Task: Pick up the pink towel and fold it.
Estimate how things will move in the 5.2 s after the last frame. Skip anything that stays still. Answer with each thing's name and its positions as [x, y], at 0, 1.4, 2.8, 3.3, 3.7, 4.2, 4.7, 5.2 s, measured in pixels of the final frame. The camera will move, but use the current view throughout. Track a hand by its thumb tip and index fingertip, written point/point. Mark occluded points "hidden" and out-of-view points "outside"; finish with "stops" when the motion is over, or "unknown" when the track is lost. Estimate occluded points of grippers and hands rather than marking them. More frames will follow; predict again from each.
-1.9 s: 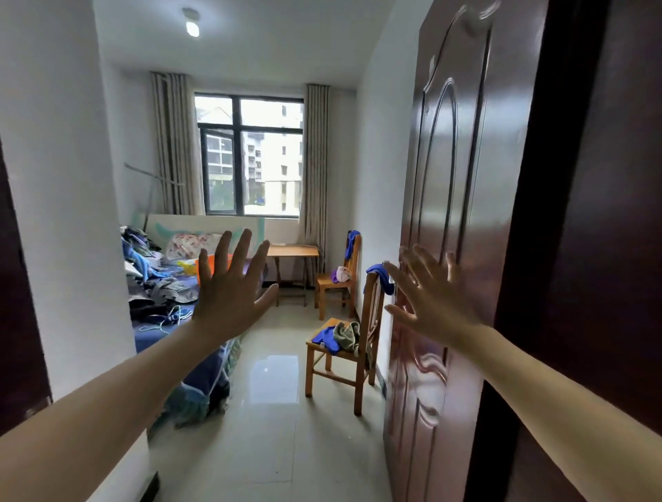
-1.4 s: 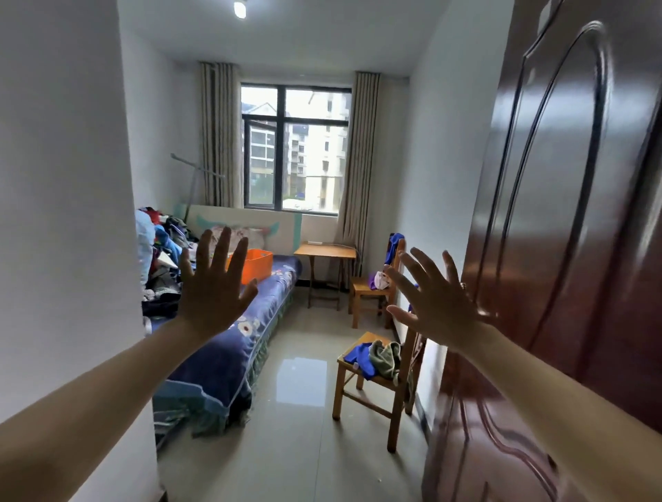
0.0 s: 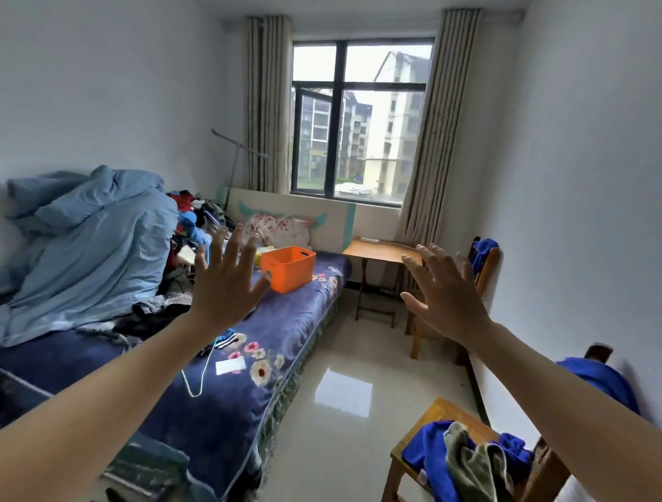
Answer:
left hand: [266, 275]/[251, 248] [343, 227]/[338, 224] [395, 230]/[393, 228] [415, 252]/[413, 252] [419, 263]/[417, 264] [431, 268]/[432, 272] [440, 277]/[442, 281] [438, 286]/[439, 289]
right hand: [404, 305]/[408, 261] [390, 241]/[390, 223] [432, 246]/[433, 235] [446, 266]/[451, 262] [444, 270]/[449, 270] [445, 277]/[451, 280] [448, 288]/[452, 292] [452, 300]/[457, 303]

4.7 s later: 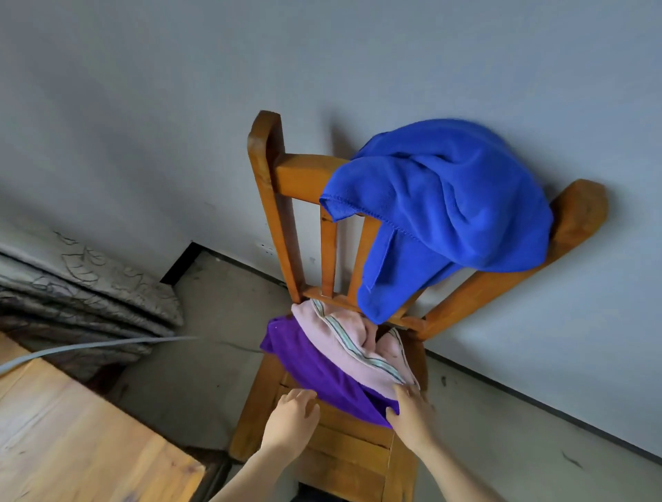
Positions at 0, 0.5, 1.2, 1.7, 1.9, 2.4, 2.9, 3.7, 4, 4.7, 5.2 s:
pink towel with striped edges: [354, 347] [348, 342] [381, 393] [423, 438] [394, 441] [365, 437] [391, 358] [305, 423] [343, 395] [248, 348] outside
left hand: [315, 398]/[315, 385] [314, 398]/[312, 386] [358, 382]/[351, 337] [415, 369]/[399, 380] [406, 388]/[360, 398] [280, 373]/[275, 391] [212, 398]/[212, 409] [288, 429]/[275, 369] [305, 423]/[305, 420] unknown
right hand: [384, 402]/[390, 382] [381, 374]/[383, 357] [404, 386]/[406, 388] [470, 341]/[451, 351] [483, 341]/[460, 359] [468, 284]/[466, 324] [554, 221]/[564, 233] [299, 381]/[304, 401] [362, 309]/[344, 319] unknown

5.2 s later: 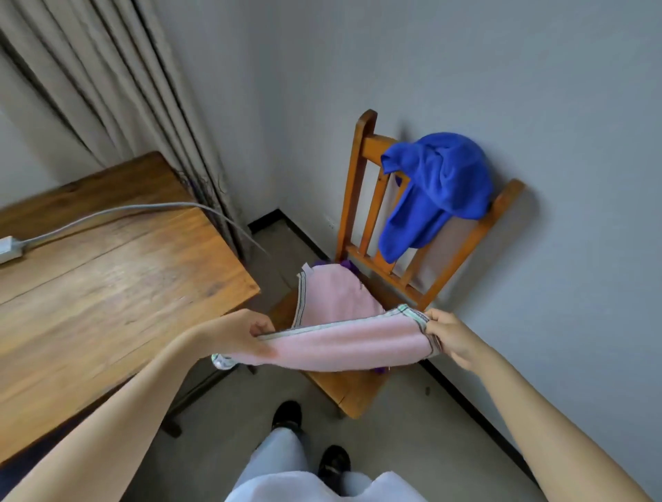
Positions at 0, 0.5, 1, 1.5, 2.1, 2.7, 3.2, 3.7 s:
pink towel with striped edges: [336, 326] [333, 346] [338, 339] [342, 314] [338, 320] [329, 324] [329, 330] [325, 336]
left hand: [269, 352]/[274, 346] [233, 395]/[238, 395] [260, 334]/[266, 329] [282, 285]/[285, 285] [286, 287]/[286, 286] [289, 289]/[291, 289] [290, 298]/[292, 298] [287, 301]/[289, 302]
right hand: [424, 329]/[421, 328] [420, 385]/[418, 381] [423, 379]/[409, 367] [414, 323]/[413, 324] [382, 294]/[382, 298] [354, 350]/[350, 341] [346, 324]/[346, 324] [326, 353]/[324, 341]

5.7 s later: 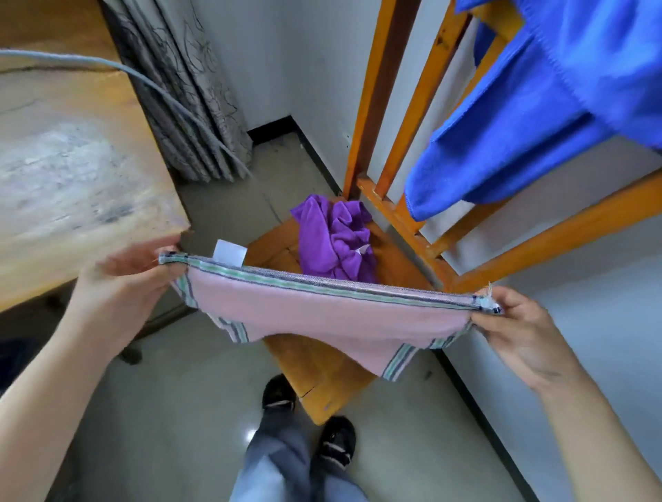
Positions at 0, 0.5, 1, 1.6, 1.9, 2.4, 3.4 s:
pink towel with striped edges: [326, 311] [298, 414] [308, 359] [318, 318] [316, 314] [314, 320] [319, 321]
right hand: [488, 331]/[463, 298] [551, 481]/[521, 416] [440, 324]/[453, 309] [418, 317]/[419, 311] [399, 339]/[404, 342] [393, 375]/[397, 362] [362, 340]/[375, 315]

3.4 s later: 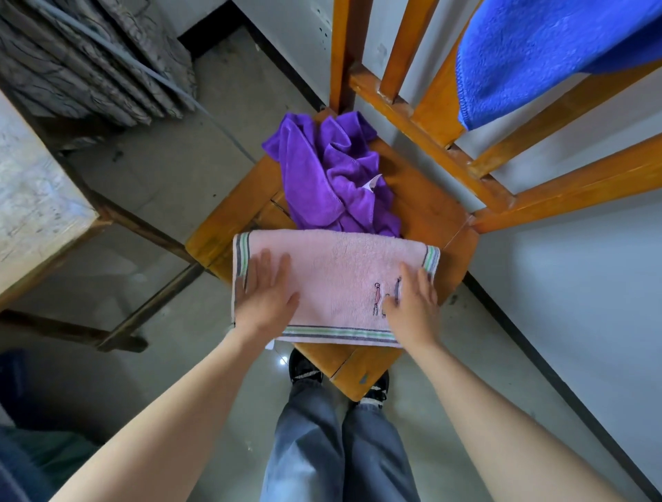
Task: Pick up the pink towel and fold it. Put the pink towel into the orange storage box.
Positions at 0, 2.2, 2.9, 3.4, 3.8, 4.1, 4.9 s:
pink towel with striped edges: [333, 285] [285, 280] [288, 286] [291, 280] [293, 282] [287, 281] hidden
left hand: [294, 287]/[281, 248] [308, 375]/[313, 340] [277, 275]/[266, 238] [285, 339]/[276, 290] [264, 336]/[275, 295] [287, 355]/[272, 302] unknown
right hand: [391, 298]/[401, 264] [237, 310]/[250, 300] [292, 287]/[287, 244] [304, 341]/[301, 295] [314, 323]/[299, 308] [301, 328]/[290, 318] unknown

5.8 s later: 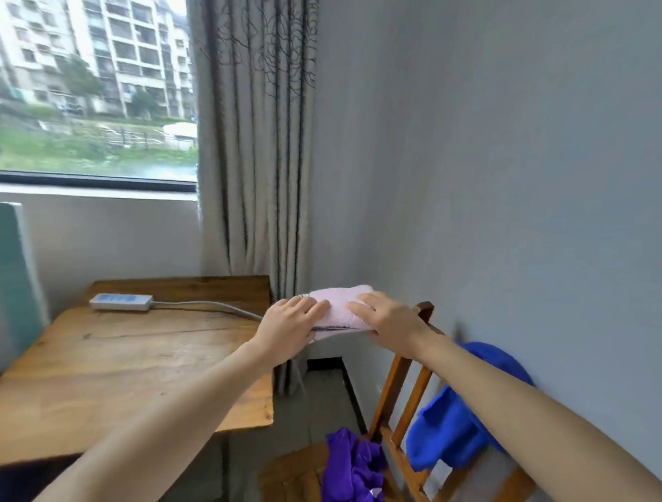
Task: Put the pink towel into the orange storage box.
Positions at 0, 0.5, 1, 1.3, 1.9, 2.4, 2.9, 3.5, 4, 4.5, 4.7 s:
pink towel with striped edges: [337, 309] outside hidden hidden hidden hidden hidden hidden hidden hidden hidden
left hand: [305, 338]/[321, 309] outside unknown
right hand: [380, 334]/[352, 305] outside unknown

